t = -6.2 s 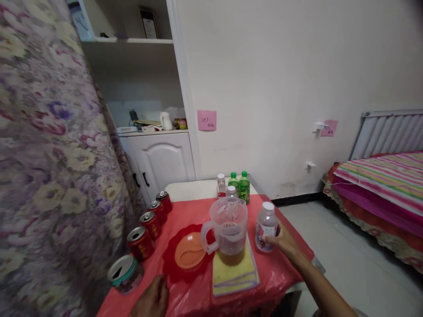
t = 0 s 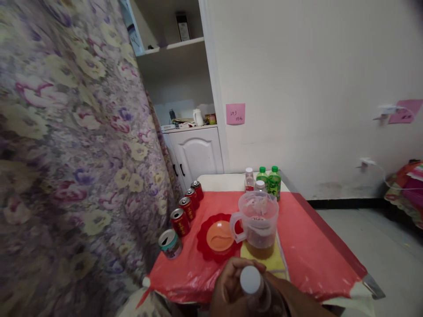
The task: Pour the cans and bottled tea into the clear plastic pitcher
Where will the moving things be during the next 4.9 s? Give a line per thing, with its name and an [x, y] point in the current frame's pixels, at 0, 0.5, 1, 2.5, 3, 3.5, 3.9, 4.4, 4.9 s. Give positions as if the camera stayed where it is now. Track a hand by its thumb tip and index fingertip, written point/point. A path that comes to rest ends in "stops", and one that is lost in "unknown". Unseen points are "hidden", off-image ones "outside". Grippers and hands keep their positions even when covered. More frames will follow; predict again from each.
clear tea bottle with white and pink label: [260, 300] [270, 305] [268, 305] [265, 300] [260, 293] [263, 292] [277, 280] [286, 270] [285, 271]
white bottle cap: [251, 279] [202, 259] [196, 272] [200, 267] stops
left hand: [258, 305]/[252, 270] [208, 264]/[202, 251] [199, 276]/[198, 263] outside/[254, 275] unknown
right hand: outside/[241, 297] [265, 315]/[246, 290] [265, 314]/[246, 287] outside/[246, 284] outside/[246, 285] outside/[241, 279] outside/[258, 259] [287, 303]/[271, 258] [285, 304]/[270, 259]

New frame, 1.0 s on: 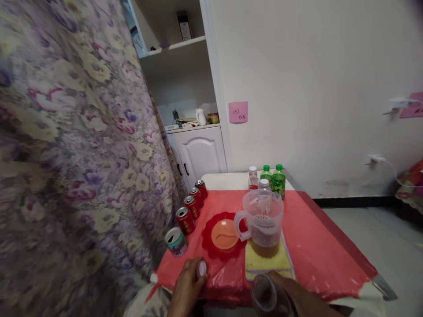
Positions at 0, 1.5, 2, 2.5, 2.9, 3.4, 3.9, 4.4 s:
clear tea bottle with white and pink label: [273, 302] [270, 297] [265, 290] [268, 289] [282, 278] [291, 268] [290, 269] [299, 260]
left hand: [205, 272]/[203, 260] outside/[259, 273] unknown
right hand: [271, 311]/[251, 284] outside/[251, 281] outside/[251, 282] outside/[245, 276] outside/[263, 257] [292, 301]/[276, 256] [290, 301]/[275, 257] [297, 287]/[286, 249]

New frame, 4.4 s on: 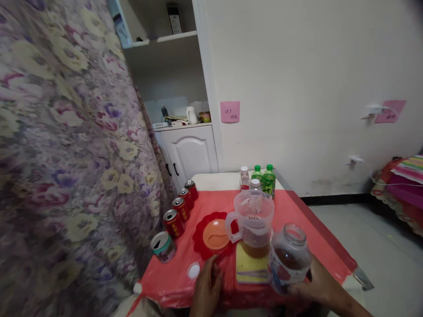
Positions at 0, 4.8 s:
clear tea bottle with white and pink label: [289, 261] [288, 194]
right hand: [288, 289]/[277, 250] [299, 209]/[291, 184]

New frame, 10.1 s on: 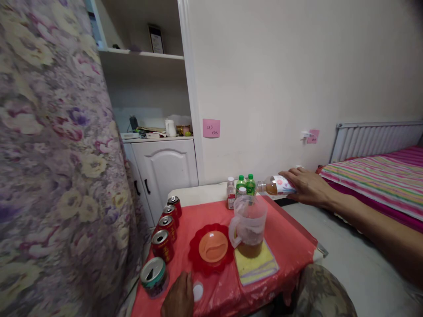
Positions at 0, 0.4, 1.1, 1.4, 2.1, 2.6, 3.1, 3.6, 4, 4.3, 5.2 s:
clear tea bottle with white and pink label: [279, 185] [279, 185] [280, 185] [279, 184] [279, 184] [279, 184] [278, 186] [277, 186] [277, 186] [276, 186] [266, 191]
right hand: [289, 192]/[279, 177] [289, 192]/[280, 177] [291, 191]/[281, 177] [291, 191]/[281, 177] [292, 190]/[281, 176] [292, 190]/[280, 177] [292, 191]/[280, 177] [291, 190]/[278, 177] [290, 189]/[277, 177] [289, 189]/[275, 177] [279, 186]/[264, 180]

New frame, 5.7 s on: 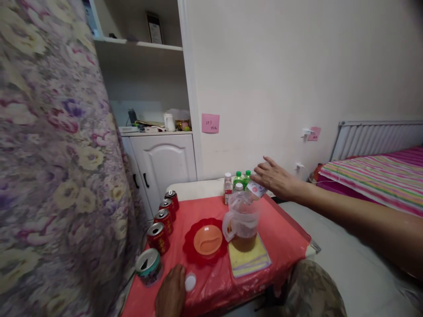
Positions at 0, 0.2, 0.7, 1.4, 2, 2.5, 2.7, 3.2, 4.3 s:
clear tea bottle with white and pink label: [255, 189] [253, 191] [255, 190] [262, 190] [267, 189] [282, 195] [278, 237] [258, 275] [254, 278]
white bottle cap: [190, 282] [190, 282] [190, 283] [193, 283] [204, 283] [214, 280] [218, 278] [233, 275] [238, 267]
left hand: [180, 271]/[183, 269] [179, 278]/[184, 274] [190, 285]/[186, 272] [195, 286]/[191, 275] [207, 284]/[202, 275] unknown
right hand: [264, 182]/[253, 180] [262, 184]/[250, 182] [265, 181]/[253, 180] [269, 181]/[259, 180] [277, 182]/[264, 180] [284, 209]/[277, 189] [286, 257]/[269, 227] [268, 303]/[250, 261] [266, 303]/[248, 264]

